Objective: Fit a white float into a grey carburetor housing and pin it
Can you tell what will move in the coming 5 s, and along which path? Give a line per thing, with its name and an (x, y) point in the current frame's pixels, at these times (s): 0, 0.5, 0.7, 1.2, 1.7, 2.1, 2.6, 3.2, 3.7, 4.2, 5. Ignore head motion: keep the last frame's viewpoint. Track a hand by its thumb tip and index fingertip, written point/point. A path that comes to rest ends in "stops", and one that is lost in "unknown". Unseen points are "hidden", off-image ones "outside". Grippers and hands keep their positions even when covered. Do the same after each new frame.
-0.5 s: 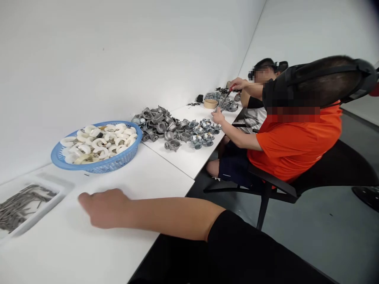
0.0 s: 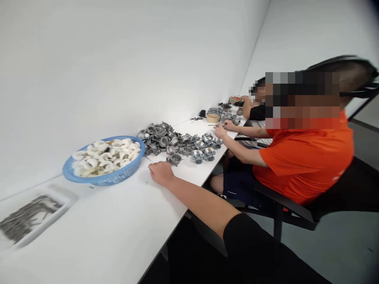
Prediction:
black rubber O-ring: hidden (152, 168) (147, 177) (148, 167) stops
grey carburetor housing: hidden (69, 262) (108, 221) (109, 216) (115, 209) (113, 210) (105, 206) (101, 207) (101, 206) (106, 206) (106, 206)
right hand: (151, 170)/(150, 170) (151, 171)/(148, 169) (144, 180)/(143, 178) (103, 246)/(105, 202) (101, 234)/(110, 196) (100, 229)/(112, 196) (93, 225)/(98, 202) (101, 214)/(105, 200) (109, 193)/(115, 189) (98, 169)/(111, 170) (107, 145)/(108, 142)

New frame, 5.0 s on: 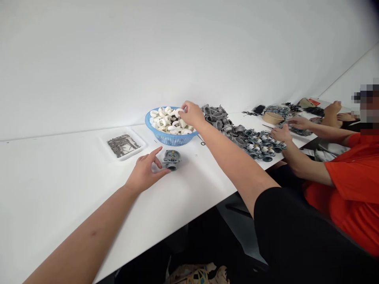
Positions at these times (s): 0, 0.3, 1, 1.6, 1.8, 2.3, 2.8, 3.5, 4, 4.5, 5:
white plastic float: (179, 113) (187, 126) (174, 148) (176, 149) (182, 147) (182, 143) (176, 150) (174, 152) stops
left hand: (170, 170)/(162, 148) (172, 171)/(172, 151) (177, 166)/(168, 149) (177, 165)/(174, 153) (175, 165)/(172, 155) (175, 167)/(171, 159) (175, 166)/(172, 158) (174, 165)/(170, 148) (176, 165)/(172, 154) (178, 170)/(170, 150) (144, 153)/(131, 148)
right hand: (180, 113)/(181, 110) (189, 128)/(183, 124) (178, 145)/(174, 152) (177, 148)/(171, 147) (181, 150)/(178, 143) (179, 149)/(182, 147) (178, 151)/(176, 149) (178, 153)/(172, 151) (180, 153)/(176, 145) (179, 162)/(174, 147) (177, 169)/(172, 146)

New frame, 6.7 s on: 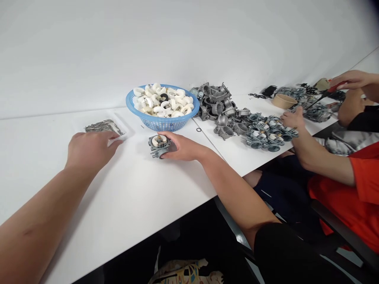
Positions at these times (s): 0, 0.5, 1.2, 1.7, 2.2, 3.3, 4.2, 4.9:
grey carburetor housing: (159, 147) (159, 146) (159, 147) (159, 146) (159, 146) (151, 139) stops
white plastic float: (159, 141) (158, 141) (159, 141) (159, 140) (159, 141) (151, 133) stops
thin metal pin: hidden hidden hidden hidden (122, 138) (145, 147) (150, 150) (159, 135)
left hand: (121, 138)/(116, 140) (118, 136)/(115, 140) (112, 143)/(110, 145) (117, 139)/(112, 145) (125, 137)/(120, 143) (140, 145)/(142, 146) (146, 151)/(147, 152) (151, 150)/(147, 129)
right hand: (161, 158)/(156, 134) (160, 157)/(156, 134) (161, 158)/(156, 135) (161, 157)/(157, 134) (161, 157)/(156, 133) (144, 151)/(156, 131) (149, 154)/(153, 153) (161, 136)/(162, 138)

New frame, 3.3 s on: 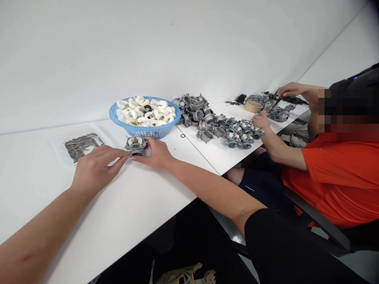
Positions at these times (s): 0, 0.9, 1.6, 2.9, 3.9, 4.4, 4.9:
grey carburetor housing: (136, 148) (134, 147) (135, 149) (134, 150) (131, 154) (131, 155) (129, 157)
white plastic float: (136, 142) (134, 141) (135, 141) (134, 144) (128, 148) stops
thin metal pin: (130, 155) (135, 158) (144, 143) (142, 145) (137, 149) stops
left hand: (124, 154)/(127, 155) (132, 159)/(132, 160) (136, 158)/(131, 139) (135, 158)/(133, 144) (133, 154)/(131, 141) (136, 157)/(131, 143) unknown
right hand: (129, 160)/(140, 140) (134, 161)/(138, 160) (145, 144)/(147, 146) (141, 144)/(144, 147) (139, 149)/(141, 151) stops

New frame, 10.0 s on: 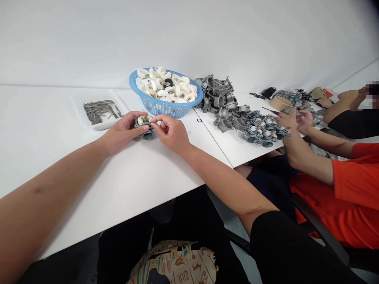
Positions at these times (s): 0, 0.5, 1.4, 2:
grey carburetor housing: (146, 129) (146, 128) (155, 131) (170, 130)
white plastic float: (143, 121) (146, 122) (156, 125) (173, 121)
left hand: (151, 128)/(148, 116) (151, 132)/(149, 117) (136, 114)/(146, 114) (137, 112)/(151, 121)
right hand: (153, 124)/(153, 124) (145, 141)/(151, 111) (149, 142)/(158, 116) (172, 145)/(171, 115)

